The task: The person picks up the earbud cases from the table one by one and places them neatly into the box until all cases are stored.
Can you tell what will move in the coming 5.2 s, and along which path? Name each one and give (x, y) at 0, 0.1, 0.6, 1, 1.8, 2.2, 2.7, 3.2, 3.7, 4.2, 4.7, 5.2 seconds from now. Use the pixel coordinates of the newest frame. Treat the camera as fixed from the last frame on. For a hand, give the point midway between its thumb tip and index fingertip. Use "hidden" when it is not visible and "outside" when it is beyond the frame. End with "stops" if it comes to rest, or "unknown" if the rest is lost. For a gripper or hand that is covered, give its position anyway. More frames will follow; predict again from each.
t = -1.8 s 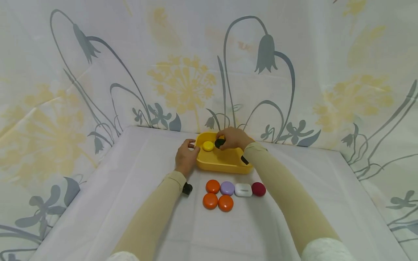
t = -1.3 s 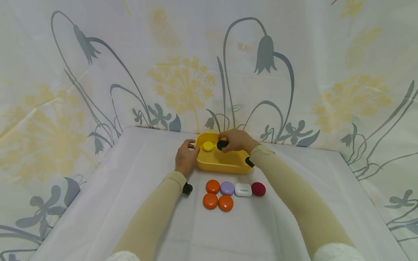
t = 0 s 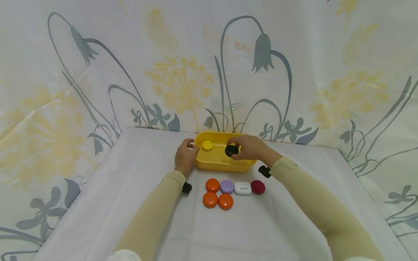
black round earbud case: (232, 151) (233, 152) (236, 158) (238, 165) (241, 185) (241, 194) (242, 198) (242, 201) stops
right hand: (231, 152) (232, 153) (235, 160) (238, 167) (240, 187) (239, 195) (241, 199) (241, 201) (240, 202) (240, 201) (237, 196) (236, 189)

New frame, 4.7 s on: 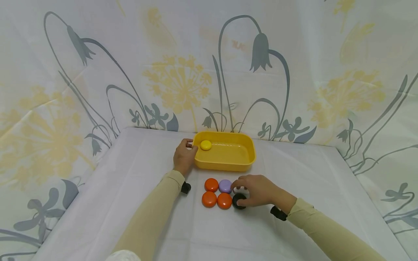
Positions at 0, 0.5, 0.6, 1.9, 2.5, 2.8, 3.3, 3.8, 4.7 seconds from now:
right hand: (236, 196) (235, 188) (235, 185) (227, 147) (221, 142) (217, 141) (214, 141) (207, 140) (206, 145)

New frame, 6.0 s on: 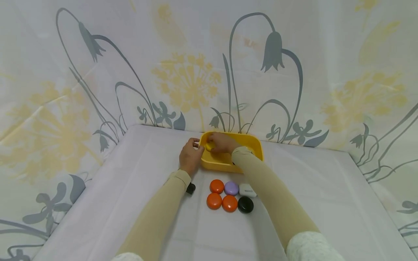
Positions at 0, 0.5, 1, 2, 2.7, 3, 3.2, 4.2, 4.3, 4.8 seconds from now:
yellow round earbud case: (210, 146) (211, 147) (212, 144) (219, 139) (236, 140) (240, 141) (244, 143) (258, 168) (259, 172) (264, 186)
right hand: (211, 146) (210, 147) (212, 144) (220, 141) (236, 142) (240, 143) (244, 145) (259, 170) (259, 175) (264, 188)

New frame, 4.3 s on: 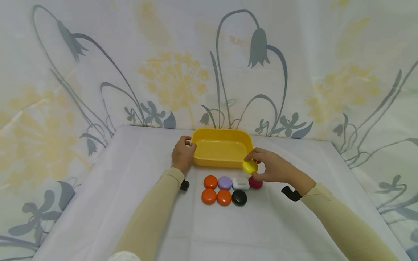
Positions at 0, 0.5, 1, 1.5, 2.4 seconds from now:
yellow round earbud case: (250, 166) (256, 179) (258, 186) (257, 192) (254, 196)
right hand: (250, 168) (256, 181) (258, 189) (257, 195) (254, 198)

